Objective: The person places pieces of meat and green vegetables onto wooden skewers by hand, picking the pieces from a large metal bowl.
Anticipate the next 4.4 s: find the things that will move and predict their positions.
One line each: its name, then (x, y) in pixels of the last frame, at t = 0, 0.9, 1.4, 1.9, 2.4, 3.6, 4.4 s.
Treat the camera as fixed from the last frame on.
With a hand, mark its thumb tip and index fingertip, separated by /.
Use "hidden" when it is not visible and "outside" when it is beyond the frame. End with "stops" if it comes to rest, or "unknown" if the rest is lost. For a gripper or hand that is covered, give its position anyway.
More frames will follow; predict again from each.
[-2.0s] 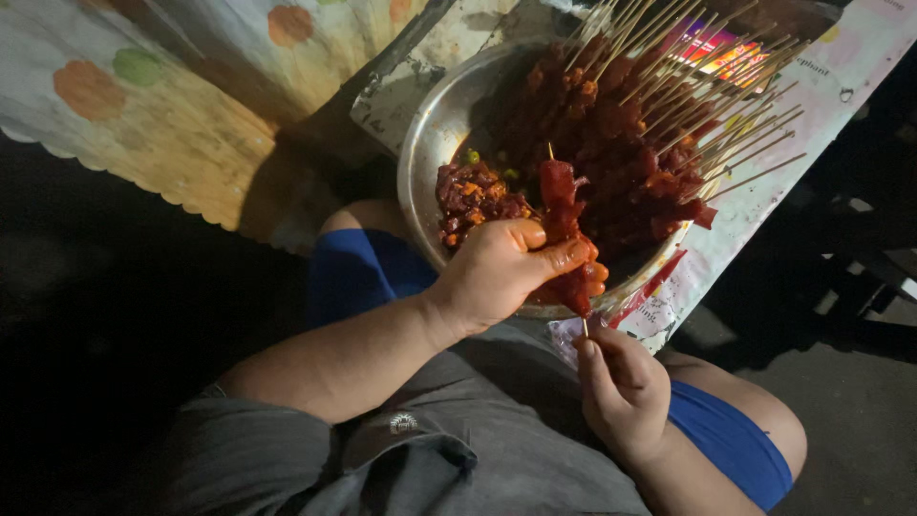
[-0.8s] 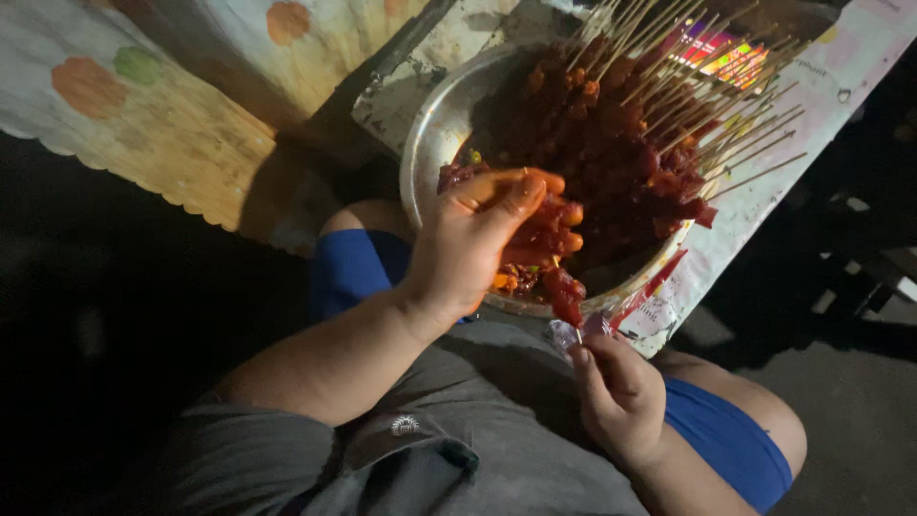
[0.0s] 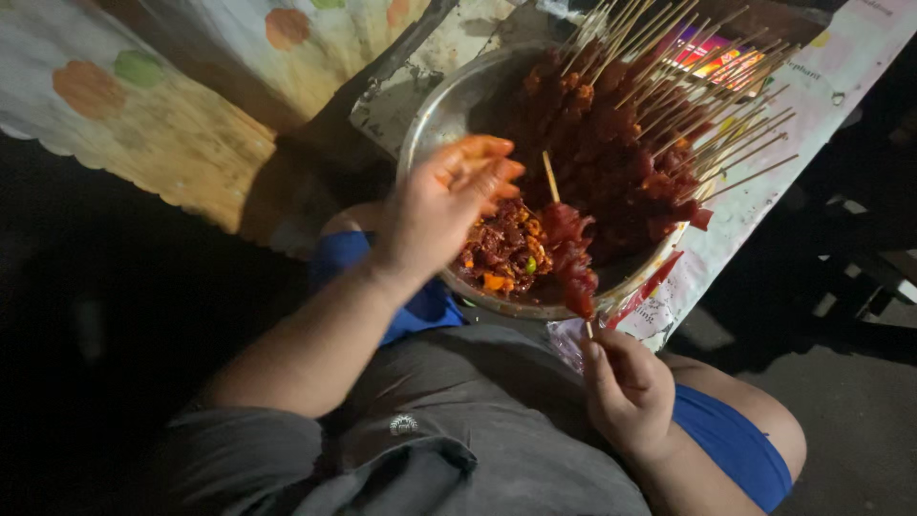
wooden skewer loaded with red meat: (570, 251) (583, 247) (583, 243) (583, 242) (555, 255) (551, 257) (560, 261)
red marinated meat piece: hidden hidden (482, 186) (502, 177) (497, 146) (517, 183) (535, 198)
left hand: (505, 167)/(513, 142) (446, 232)/(442, 230) (501, 198)/(503, 183) (498, 197)/(521, 160) (493, 137)/(511, 125) (518, 169)/(543, 176) (541, 204)/(560, 186)

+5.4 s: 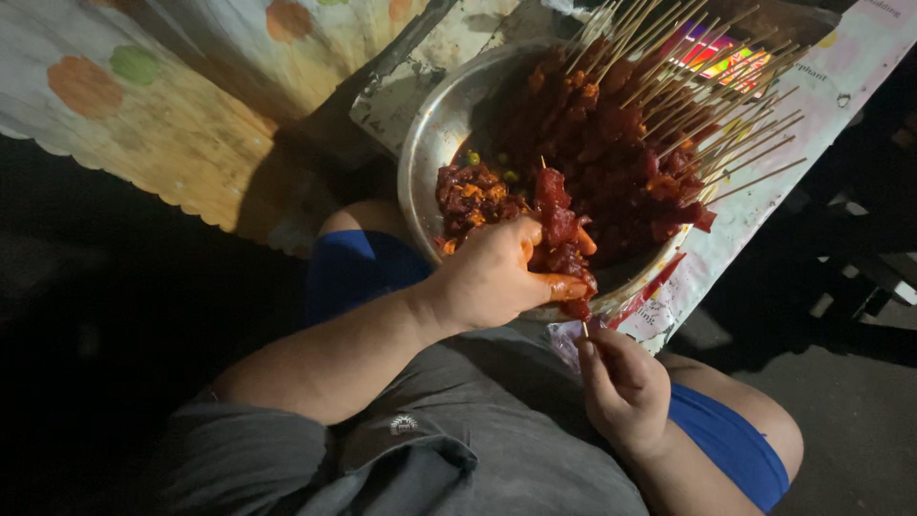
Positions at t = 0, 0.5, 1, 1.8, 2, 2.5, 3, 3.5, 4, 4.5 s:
wooden skewer loaded with red meat: (565, 249) (583, 233) (533, 106) hidden hidden hidden hidden hidden hidden hidden
thin wooden skewer: hidden hidden hidden hidden hidden hidden (805, 158) (812, 334) (620, 299) (626, 282)
red marinated meat piece: (550, 186) (574, 171) hidden hidden hidden hidden hidden hidden hidden hidden
left hand: (581, 284)/(590, 250) (570, 261)/(554, 170) (520, 136)/(488, 132) (500, 184)/(501, 150) (472, 203)/(473, 173) (464, 201)/(465, 181) (462, 210)/(465, 190) (454, 205)/(447, 161) (502, 283)/(525, 205) (500, 239)/(515, 199)
right hand: (586, 351)/(589, 336) (600, 344)/(595, 335) (664, 379)/(593, 335) (769, 281)/(764, 282) (761, 195)/(766, 197) (709, 188)/(722, 201) (849, 119)/(835, 128) (868, 357)/(838, 352) (599, 375)/(578, 353) (629, 354)/(610, 333)

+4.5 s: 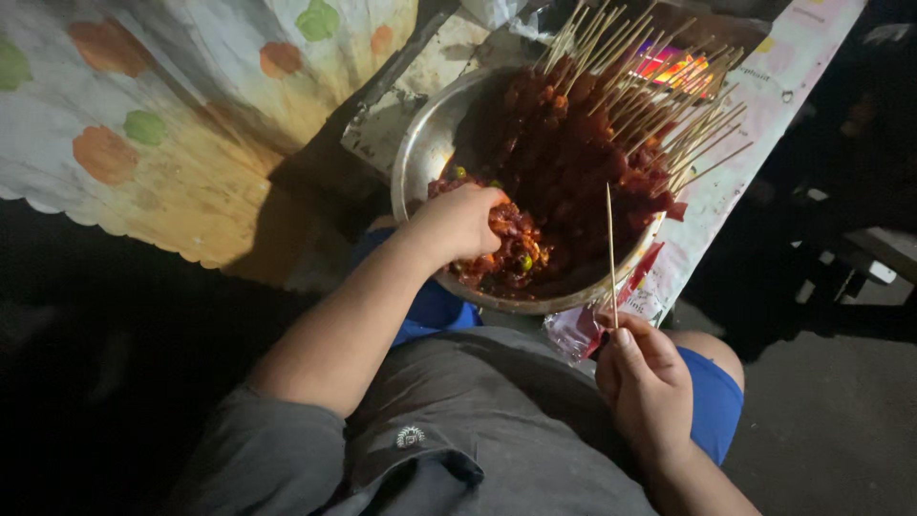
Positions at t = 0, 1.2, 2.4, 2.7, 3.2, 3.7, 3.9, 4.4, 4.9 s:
thin wooden skewer: (612, 264) (566, 250) (588, 233) (608, 223) (588, 240) (584, 251) (587, 253) (574, 252) (579, 259)
left hand: (491, 238)/(502, 200) (446, 229)/(463, 206) (514, 245)/(543, 194) (462, 246)/(497, 251) (470, 210)/(478, 204) (521, 249)/(521, 241) (514, 230)/(515, 218) (509, 223)/(515, 221) (511, 229)/(502, 223)
right hand: (622, 330)/(602, 314) (580, 324)/(568, 313) (587, 307)/(573, 302) (623, 316)/(600, 312) (583, 313)/(564, 310) (582, 326)/(568, 318) (586, 329)/(570, 322) (573, 326)/(557, 320) (578, 333)/(560, 326)

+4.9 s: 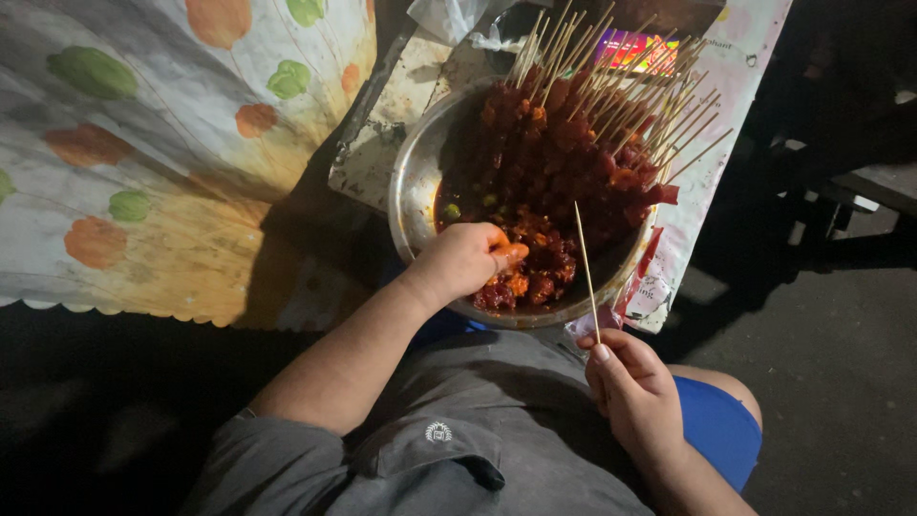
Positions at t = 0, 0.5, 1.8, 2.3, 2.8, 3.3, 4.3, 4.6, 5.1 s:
thin wooden skewer: (587, 275) (586, 273) (584, 271) (565, 276) (567, 278) (582, 274) (551, 279) stops
red marinated meat chunk: (507, 251) (511, 244) (512, 233) (502, 231) (503, 235) (517, 231) (518, 217) (518, 217) (527, 225)
left hand: (517, 257)/(507, 251) (522, 252)/(531, 234) (520, 241)/(526, 233) (517, 238)/(515, 227) (518, 245)/(532, 216) (523, 231)/(534, 217) (509, 196)/(525, 194) (517, 222)/(525, 191) (530, 230)/(537, 203)
right hand: (601, 348)/(582, 341) (599, 345)/(582, 341) (594, 342)/(578, 332) (585, 341)/(574, 328) (589, 342)/(575, 332) (592, 339)/(585, 328) (578, 352)/(572, 342) stops

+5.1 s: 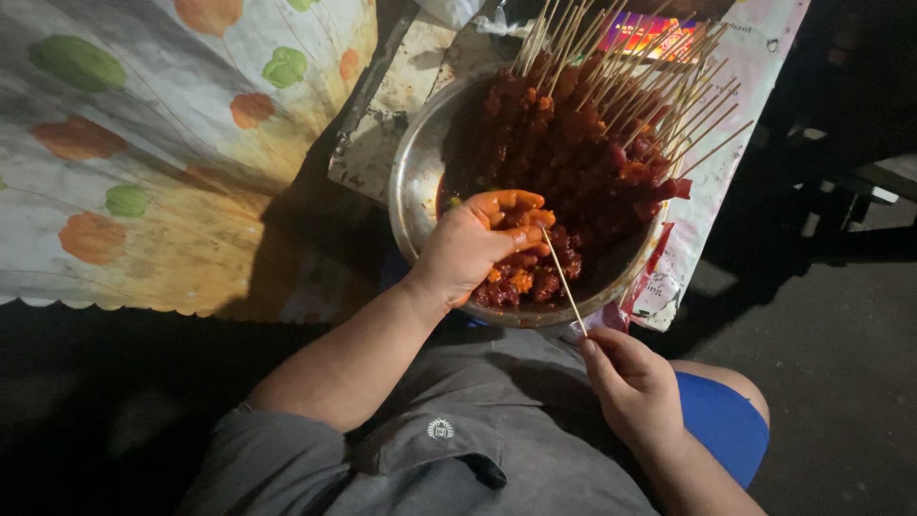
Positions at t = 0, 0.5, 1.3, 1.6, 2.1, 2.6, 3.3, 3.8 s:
thin wooden skewer: (562, 275) (554, 279) (546, 286) (548, 284) (562, 280) (558, 278) (567, 279) (554, 274)
left hand: (534, 229)/(542, 200) (526, 215)/(536, 192) (528, 223)/(539, 202) (534, 228)/(546, 211) (525, 218)/(544, 210) (529, 224)/(548, 214) (521, 209)/(550, 212) (534, 214)/(548, 210)

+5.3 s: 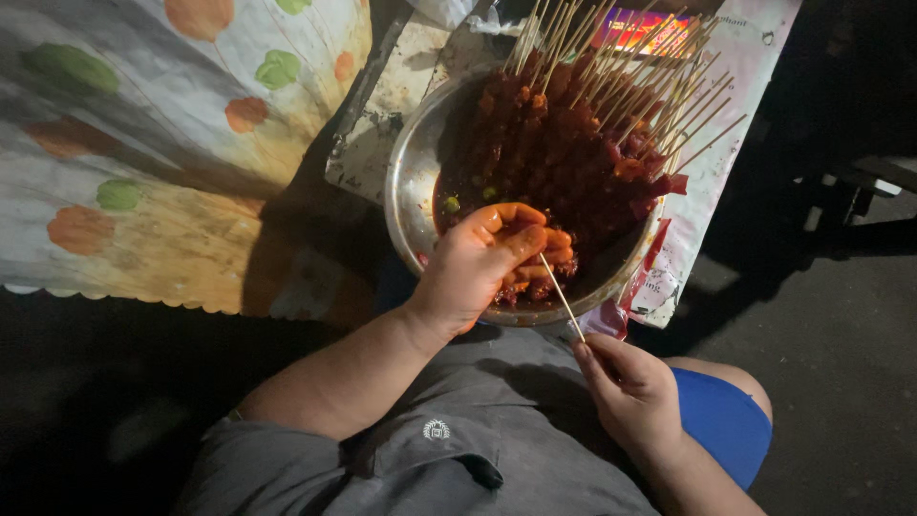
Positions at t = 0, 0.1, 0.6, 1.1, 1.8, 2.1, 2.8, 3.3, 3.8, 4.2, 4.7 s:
thin wooden skewer: (553, 280) (554, 281) (560, 284) (575, 280) (565, 286) (566, 290) (559, 287) (566, 272) (581, 261) (599, 257) (588, 263)
red marinated meat chunk: (527, 235) (527, 236) (544, 249) (562, 225) (553, 232) (560, 237) (549, 247) (575, 276) (585, 267) (598, 267) (588, 271)
left hand: (527, 225)/(546, 222) (527, 220)/(544, 219) (538, 226)/(555, 234) (540, 225)/(569, 218) (556, 241)/(570, 217) (561, 249)/(576, 224) (543, 232)/(566, 231) (558, 266)/(568, 224) (492, 217)/(488, 192) (470, 242)/(468, 241) (474, 292)/(457, 287)
right hand: (579, 354)/(580, 343) (580, 354)/(580, 343) (584, 354)/(582, 343) (587, 346)/(580, 338) (580, 353)/(577, 343) (580, 357)/(577, 347) (580, 358)/(577, 349) (584, 341)/(582, 336) (596, 334)/(585, 323) (611, 334)/(598, 328) (604, 338)/(593, 329)

